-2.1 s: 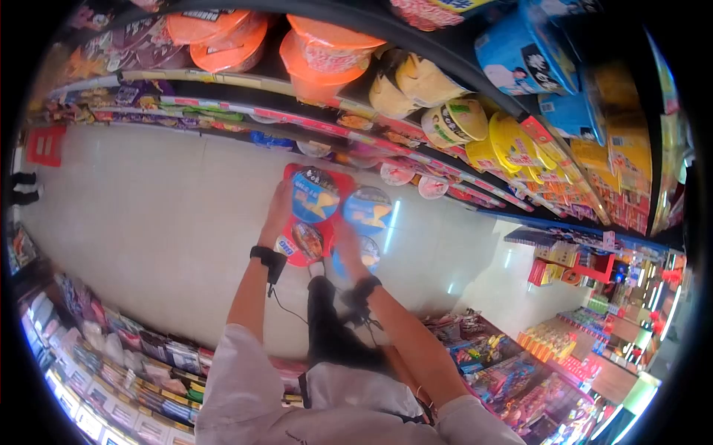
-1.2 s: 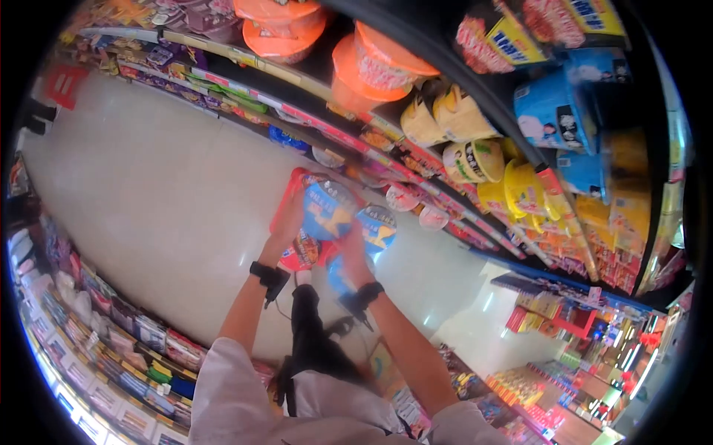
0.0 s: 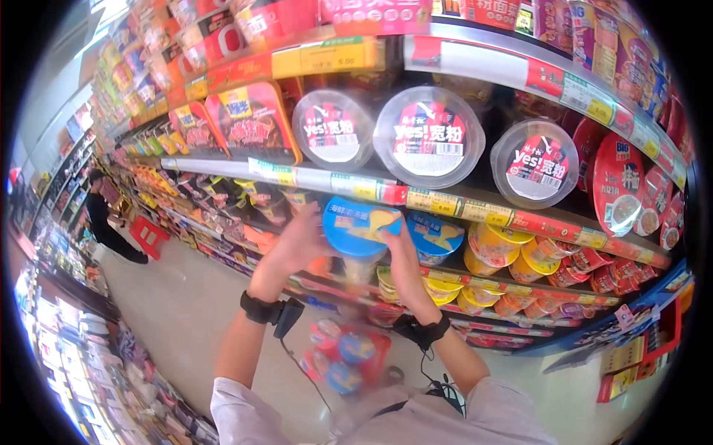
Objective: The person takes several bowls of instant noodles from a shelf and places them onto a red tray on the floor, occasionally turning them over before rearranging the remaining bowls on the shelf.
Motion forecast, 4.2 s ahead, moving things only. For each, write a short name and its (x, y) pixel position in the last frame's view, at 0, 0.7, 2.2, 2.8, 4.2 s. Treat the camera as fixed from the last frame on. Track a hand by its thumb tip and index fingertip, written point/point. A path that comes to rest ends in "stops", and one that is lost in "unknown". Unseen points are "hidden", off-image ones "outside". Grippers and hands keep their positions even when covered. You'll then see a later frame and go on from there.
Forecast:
blue instant noodle bowl: (344, 377) (344, 377) (346, 377) (344, 376) (413, 308)
left hand: (315, 202)/(341, 212) (329, 199)/(345, 199) (330, 364)/(339, 367) (328, 362)/(340, 362) (372, 294)/(394, 294)
right hand: (384, 232)/(385, 211) (373, 228)/(388, 200) (357, 364)/(354, 365) (361, 372)/(352, 370) (439, 316)/(446, 284)

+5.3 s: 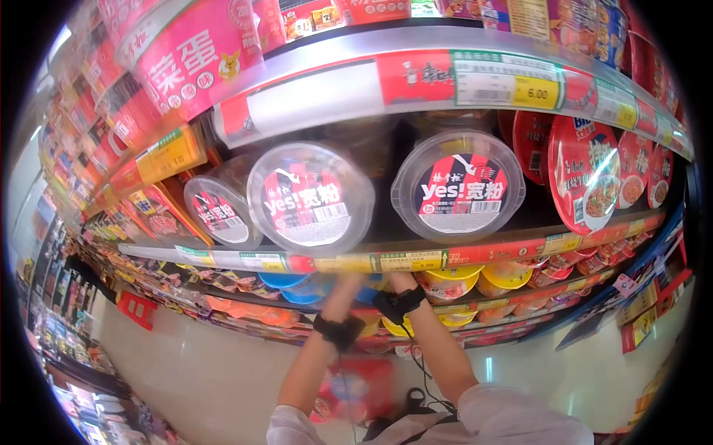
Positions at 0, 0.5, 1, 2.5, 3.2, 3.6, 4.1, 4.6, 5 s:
blue instant noodle bowl: (369, 289) (352, 267) stops
blue instant noodle bowl: (350, 386) (350, 386) (350, 386) (347, 382) (346, 377) (347, 377) (348, 379) (347, 381) (343, 370)
left hand: (364, 253)/(367, 252) (347, 323)/(357, 307) (297, 434)/(308, 432) (344, 380)/(339, 379) (332, 371)/(336, 376) (333, 371)/(336, 375) (333, 373)/(337, 377) (335, 371)/(336, 377) (327, 352)/(332, 358)
right hand: (369, 254)/(369, 255) (348, 297)/(356, 278) (361, 432)/(359, 428) (345, 379)/(363, 382) (353, 370)/(359, 376) (353, 370)/(359, 376) (357, 373)/(364, 377) (360, 370)/(366, 375) (352, 357)/(365, 361)

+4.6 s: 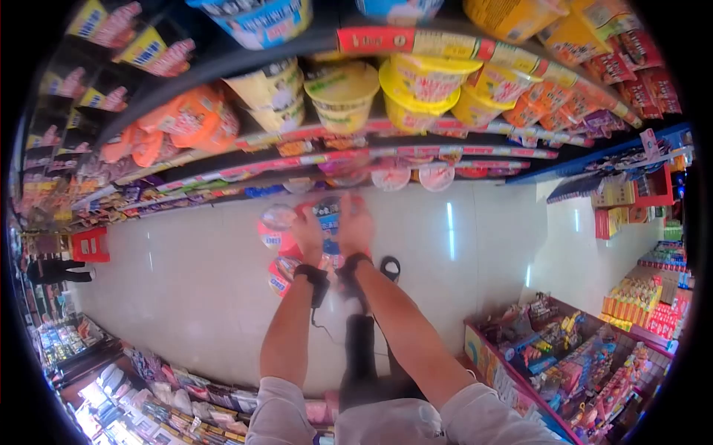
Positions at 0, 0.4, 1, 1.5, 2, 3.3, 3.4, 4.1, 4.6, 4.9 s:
blue instant noodle bowl: (328, 220) (333, 181) (386, 21) outside outside outside stops
left hand: (305, 206)/(309, 218) (291, 156)/(300, 173) outside/(265, 0) unknown
right hand: (347, 196)/(354, 206) (351, 144)/(368, 160) unknown

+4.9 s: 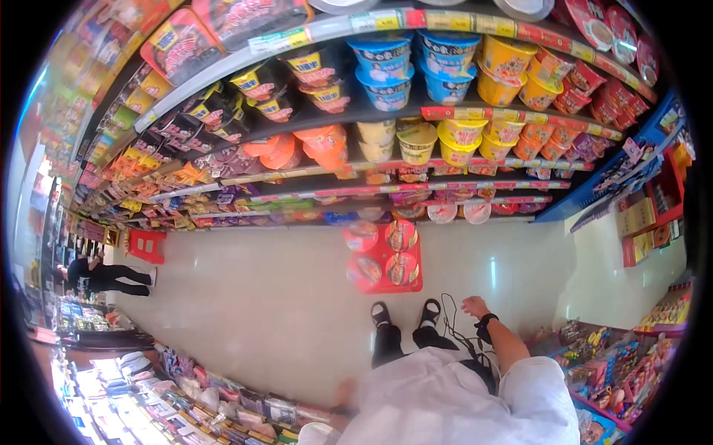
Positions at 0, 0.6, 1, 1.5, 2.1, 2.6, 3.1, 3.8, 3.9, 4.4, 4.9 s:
left hand: (357, 386)/(358, 383) (320, 324)/(323, 321) (315, 346)/(320, 345) (312, 357)/(319, 354) (315, 351)/(317, 348) (308, 357)/(315, 355) (314, 354)/(317, 351) (312, 346)/(316, 344) (297, 332)/(304, 330) (225, 162)/(230, 152) (233, 91)/(234, 88)
right hand: (463, 300)/(462, 303) (437, 301)/(438, 300) (429, 305)/(430, 304) (416, 294)/(417, 293) (421, 298)/(423, 298) (408, 293)/(412, 292) (403, 291)/(406, 291) (401, 263)/(402, 266) (391, 245)/(390, 247) (278, 114)/(282, 104) (255, 81)/(272, 59)

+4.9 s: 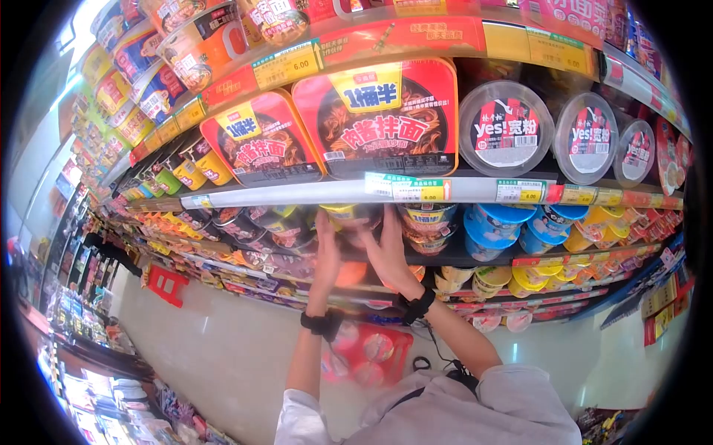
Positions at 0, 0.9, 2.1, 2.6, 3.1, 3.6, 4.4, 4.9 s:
stacked black and yellow noodle bowls: (354, 221) (348, 222) (350, 220) (345, 225) (329, 239) (324, 281) (332, 341) (356, 351)
left hand: (327, 224)/(322, 209) (321, 214)/(336, 205) (318, 218)/(330, 206) (317, 229)/(327, 216) (304, 262)/(308, 247) (283, 304)/(301, 289) (302, 345)/(320, 340) (329, 351)/(339, 351)
right hand: (363, 228)/(385, 199) (354, 217)/(370, 202) (350, 228)/(372, 198) (345, 238)/(379, 201) (325, 273)/(361, 235) (313, 323)/(348, 288) (331, 368)/(355, 343) (354, 369)/(377, 349)

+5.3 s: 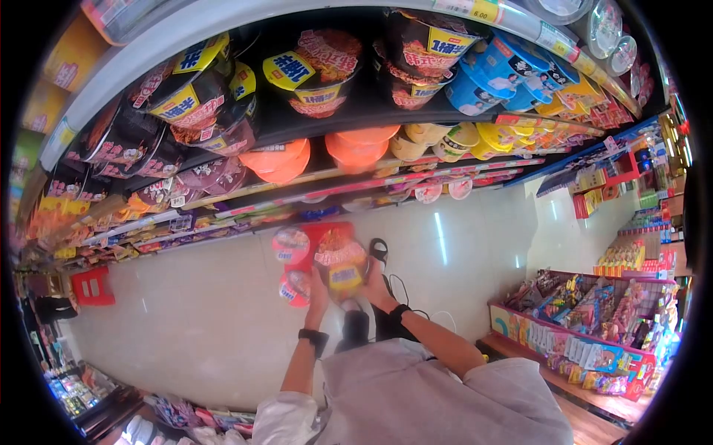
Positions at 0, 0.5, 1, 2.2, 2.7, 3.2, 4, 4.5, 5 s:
left hand: (313, 266)/(318, 260) (326, 271)/(317, 261) (320, 258)/(320, 257) (296, 331)/(301, 327) unknown
right hand: (353, 280)/(367, 255) (352, 280)/(366, 251) (348, 266)/(360, 243) outside unknown

